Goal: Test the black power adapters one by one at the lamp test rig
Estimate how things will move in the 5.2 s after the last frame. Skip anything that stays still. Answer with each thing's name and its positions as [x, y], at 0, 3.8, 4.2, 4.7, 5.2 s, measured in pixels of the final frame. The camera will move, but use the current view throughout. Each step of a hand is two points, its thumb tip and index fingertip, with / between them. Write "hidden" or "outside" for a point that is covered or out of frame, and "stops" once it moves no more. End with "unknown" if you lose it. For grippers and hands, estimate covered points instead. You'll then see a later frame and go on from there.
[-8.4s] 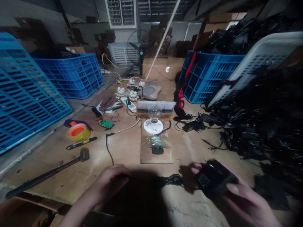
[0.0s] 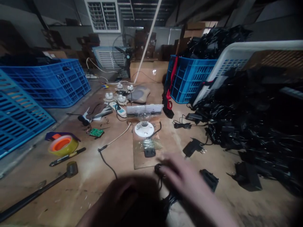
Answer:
black power adapter: [194, 118] [181, 130] [181, 131] [176, 136] [176, 136]
left hand: [132, 193]/[137, 191] [132, 203]/[138, 202] [132, 200]/[142, 195] [134, 181]/[133, 188] [139, 191]/[143, 196]

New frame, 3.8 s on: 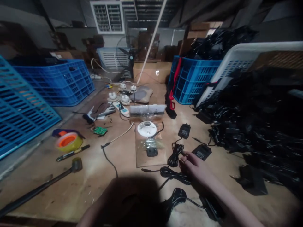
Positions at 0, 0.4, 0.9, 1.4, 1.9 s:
black power adapter: [184, 131] [184, 132] [179, 136] stops
black power adapter: [202, 152] [202, 152] [202, 152] [202, 152] [201, 159]
left hand: [135, 201]/[141, 201] [135, 198]/[144, 193] [137, 179]/[136, 186] [142, 189]/[145, 195] [129, 180]/[129, 188]
right hand: [182, 159]/[181, 156] [151, 170]/[150, 172] [143, 186]/[141, 189] [143, 193]/[140, 194] [189, 177]/[188, 181]

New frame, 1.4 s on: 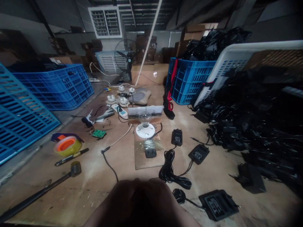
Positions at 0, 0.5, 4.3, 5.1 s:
left hand: [141, 191]/[144, 196] [128, 182]/[128, 190] unknown
right hand: [142, 195]/[139, 196] [187, 176]/[187, 181] [228, 183]/[219, 169] outside

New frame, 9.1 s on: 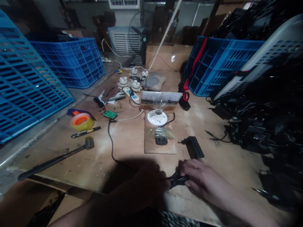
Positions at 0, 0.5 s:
black power adapter: [194, 147] [196, 157]
right hand: [184, 177]/[181, 180] [175, 181]/[169, 178]

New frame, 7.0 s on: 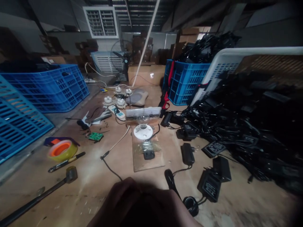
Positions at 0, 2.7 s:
black power adapter: [187, 154] [154, 160]
right hand: outside/[144, 193] [159, 162]/[158, 149]

